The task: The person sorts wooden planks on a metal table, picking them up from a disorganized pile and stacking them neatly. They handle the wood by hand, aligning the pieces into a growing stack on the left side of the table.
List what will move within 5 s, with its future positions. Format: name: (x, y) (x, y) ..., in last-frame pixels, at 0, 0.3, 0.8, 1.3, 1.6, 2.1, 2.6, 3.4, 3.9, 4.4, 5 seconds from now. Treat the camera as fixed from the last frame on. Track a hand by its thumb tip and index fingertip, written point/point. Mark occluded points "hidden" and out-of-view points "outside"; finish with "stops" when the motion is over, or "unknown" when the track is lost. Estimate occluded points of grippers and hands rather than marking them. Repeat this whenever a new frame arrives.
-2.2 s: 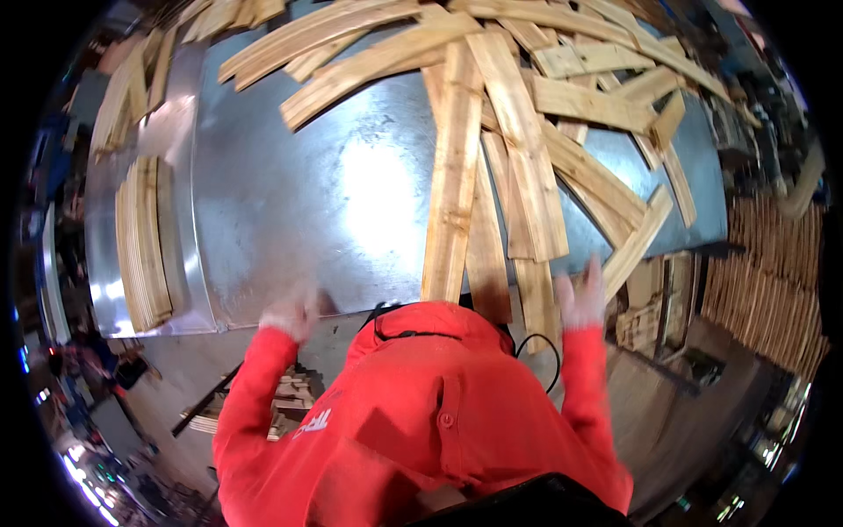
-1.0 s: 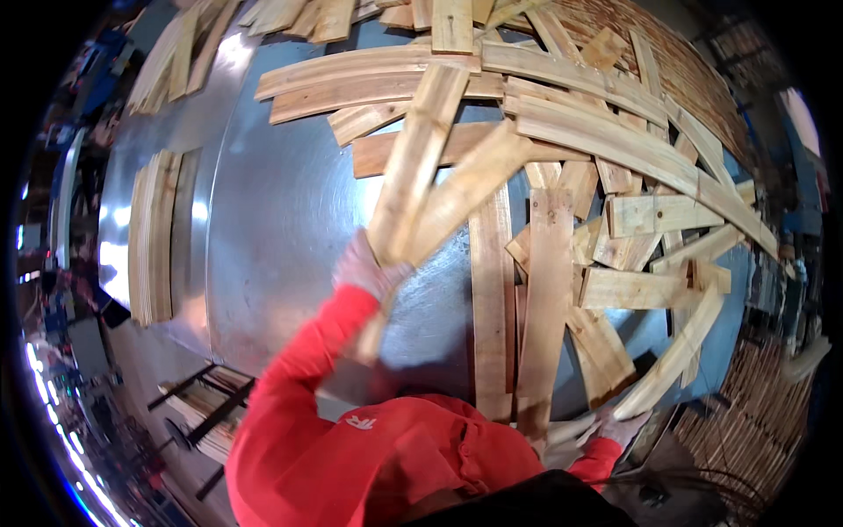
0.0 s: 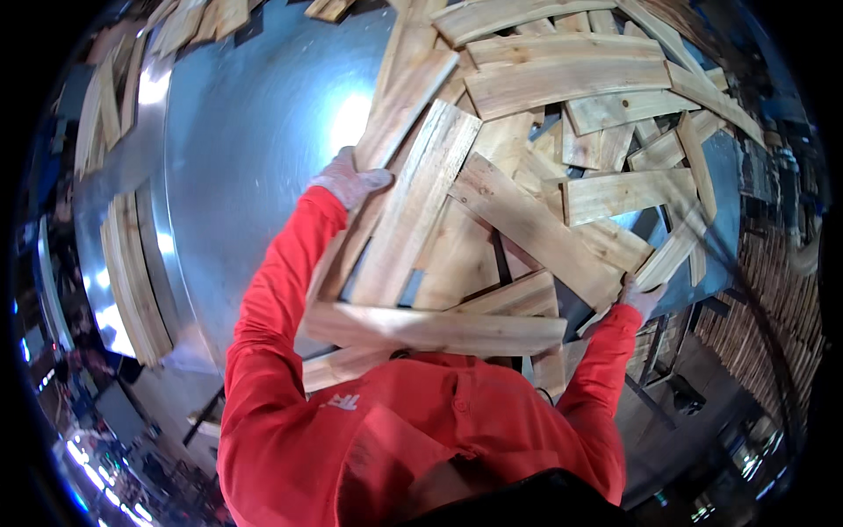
bundle of wooden planks: hidden hidden hidden hidden (394, 248) (324, 240) (224, 255) (222, 272) (222, 272) (232, 263) (246, 252)
pale wooden plank: (663, 263) (658, 181) (331, 273) (193, 338) hidden hidden hidden hidden hidden hidden hidden
pinkish wooden plank: (379, 145) (335, 201) hidden hidden hidden hidden hidden hidden hidden hidden hidden
wide knotty wooden plank: hidden hidden hidden hidden hidden hidden (392, 199) (326, 215) (330, 214) (267, 283) hidden
pair of pale wooden planks: hidden hidden hidden hidden hidden hidden (517, 104) (563, 37) (454, 159) (298, 269) hidden
left hand: (387, 172)/(359, 153) (351, 166)/(340, 161) (309, 220)/(310, 205) (132, 291)/(138, 275) (227, 208)/(225, 214) (307, 202)/(268, 192) (232, 293)/(194, 272) (324, 273)/(355, 234) (337, 251)/(319, 236) (227, 331)/(225, 321) (279, 354)/(228, 345)
right hand: (630, 276)/(665, 288) (622, 223)/(665, 178) (409, 314)/(434, 265) (477, 313)/(468, 251) (356, 218)/(344, 223) (306, 191)/(303, 176) (419, 251)/(391, 238) (584, 111)/(627, 90) (450, 182)/(441, 170) (264, 320)/(282, 261) (194, 139)/(207, 111)

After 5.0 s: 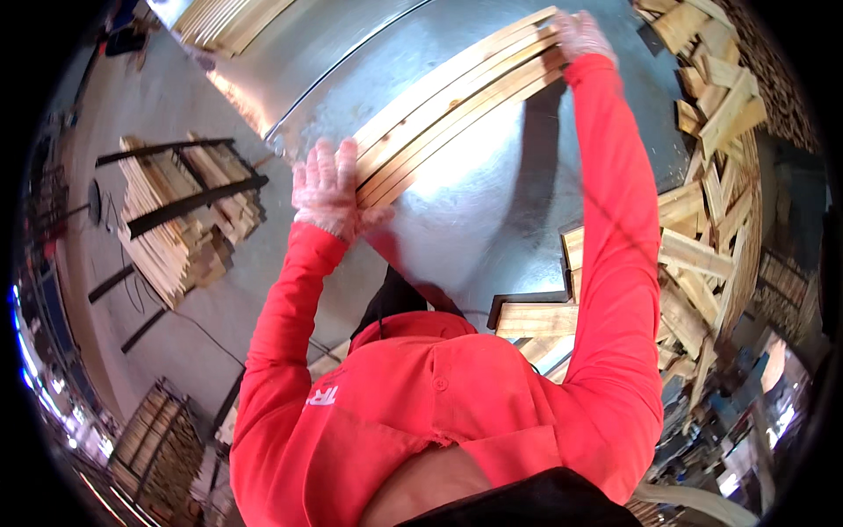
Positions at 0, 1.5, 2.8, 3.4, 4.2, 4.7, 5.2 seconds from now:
bundle of wooden planks: (450, 103) (407, 108) (407, 108) (407, 108) (417, 112) (439, 94) (467, 137)
yellowish wooden plank: hidden hidden (529, 292) (540, 214) hidden hidden hidden
light wooden plank: hidden hidden (641, 336) (528, 239) (460, 144) hidden hidden
rough-edged wooden plank: hidden hidden hidden hidden hidden (709, 214) (622, 245)
left hand: (382, 212)/(349, 145) (174, 240)/(176, 241) (443, 365)/(456, 309) (519, 240)/(518, 232) (350, 126)/(332, 101) (386, 179)/(351, 98) (627, 253)/(623, 234)
right hand: (560, 11)/(576, 13) (456, 244)/(481, 224) (601, 360)/(643, 358) (559, 209)/(554, 195) (419, 147)/(472, 148) (690, 203)/(716, 196) (707, 263)/(712, 276)

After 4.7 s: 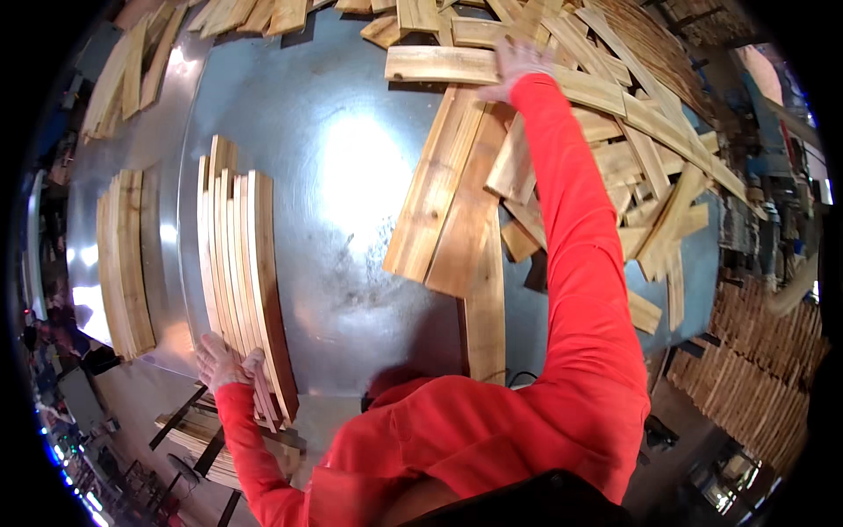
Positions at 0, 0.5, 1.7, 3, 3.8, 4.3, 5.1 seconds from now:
bundle of wooden planks: (241, 274) (254, 299) stops
rough-edged wooden plank: (501, 69) (442, 213) (370, 239) (354, 295) (351, 307) hidden hidden
long wooden plank: hidden (522, 117) (486, 217) hidden hidden hidden hidden
wide pale wooden plank: hidden hidden hidden hidden hidden (336, 316) (265, 368)
long wooden plank: hidden hidden hidden hidden hidden (471, 226) (420, 227)
left hand: (257, 355)/(202, 337) (448, 216)/(439, 200) (378, 254)/(366, 244) (387, 330)/(322, 312) (371, 345)/(345, 318) (340, 384)/(330, 363) (267, 406)/(250, 380)
right hand: (472, 90)/(487, 47) (567, 100)/(593, 99) (476, 206)/(460, 204) (533, 199)/(510, 147) (401, 244)/(401, 236) (372, 275)/(374, 244) (414, 285)/(400, 285)

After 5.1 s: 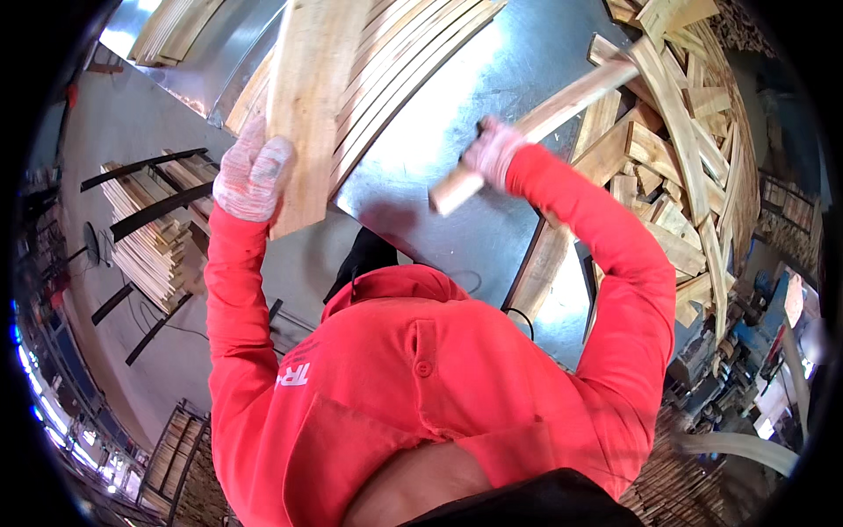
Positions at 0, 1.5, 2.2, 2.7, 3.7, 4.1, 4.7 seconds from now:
bundle of wooden planks: (395, 66) (395, 66) (384, 79) (375, 89) (360, 86) hidden (322, 25)
wide pale wooden plank: (314, 105) (128, 322) (161, 279) hidden hidden hidden hidden
left hand: (278, 145)/(276, 112) (138, 324)/(137, 326) (160, 282)/(164, 287) (188, 208)/(178, 171) (330, 30)/(327, 17) unknown
right hand: (488, 164)/(474, 156) (454, 94)/(466, 69) (329, 153)/(364, 150) (421, 162)/(417, 164) (415, 39)/(446, 31) unknown

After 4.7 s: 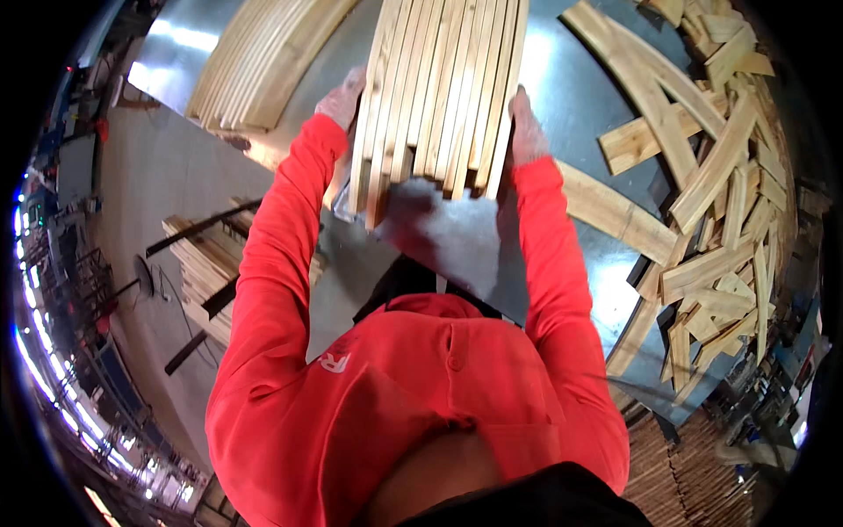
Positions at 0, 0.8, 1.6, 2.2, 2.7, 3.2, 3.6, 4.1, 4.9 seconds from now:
bundle of wooden planks: (439, 90) (341, 71) (292, 73) (272, 59) stops
tan wooden plank: hidden hidden (208, 114) (159, 251) hidden hidden hidden hidden hidden
thin wooden plank: hidden hidden hidden (294, 83) (215, 270) (205, 365) (230, 323) hidden hidden
brown-grained wooden plank: (613, 211) (613, 211) (613, 211) (613, 211) (613, 211) (613, 211) (613, 211) (613, 211) (521, 194)
smooth wooden plank: (645, 92) (645, 92) (645, 92) (645, 92) (645, 92) (645, 92) (645, 92) (645, 92) (607, 69)
left hand: (358, 94)/(364, 74) (252, 106)/(248, 97) (289, 136)/(257, 95) (147, 251)/(142, 240) (252, 339)/(201, 346) (238, 386)/(240, 389) (240, 335)/(248, 334) (229, 354)/(224, 343) (539, 204)/(524, 206)
right hand: (496, 105)/(506, 91) (304, 126)/(364, 90) outside (282, 90)/(289, 78) (286, 258)/(254, 255) (305, 358)/(293, 352) (348, 361)/(351, 347) (416, 290)/(424, 265) (636, 137)/(660, 116)

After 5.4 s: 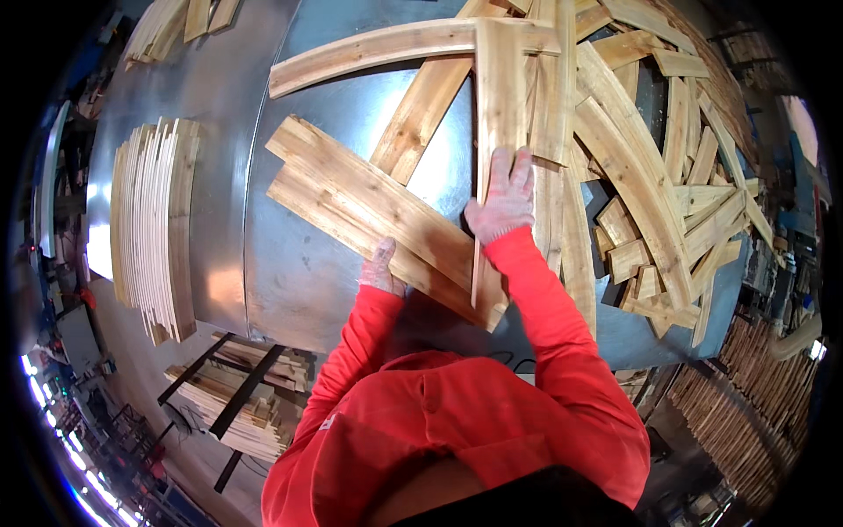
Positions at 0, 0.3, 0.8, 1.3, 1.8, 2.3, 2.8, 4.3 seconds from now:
brown-grained wooden plank: (375, 248) (375, 241) (357, 254) (283, 238) (315, 237) (315, 238) (310, 264) (263, 252)
smooth wooden plank: (389, 208) (337, 170) hidden hidden hidden hidden hidden hidden
light wooden plank: (499, 152) (386, 226) hidden hidden hidden hidden hidden hidden
long pale wooden plank: (408, 42) (408, 42) (351, 171) (313, 227) hidden hidden hidden hidden
knotty yellowish wooden plank: (424, 103) (424, 103) (424, 103) (424, 103) (358, 212) (344, 231) (341, 254) hidden
pair of wooden planks: hidden (543, 74) (543, 74) (543, 74) (543, 74) (557, 53) (434, 223) (306, 227)
left hand: (389, 247)/(383, 233) (380, 235)/(399, 228) (374, 243)/(388, 221) (318, 249)/(257, 232) (359, 246)/(290, 229) (357, 256)/(293, 227) (348, 265)/(288, 233) (274, 274)/(266, 264)
right hand: (468, 194)/(504, 150) (392, 185)/(387, 157) (403, 267)/(421, 192) (332, 240)/(359, 195) (367, 274)/(378, 246) (527, 112)/(570, 107) (438, 315)/(433, 293) (308, 316)/(331, 259)

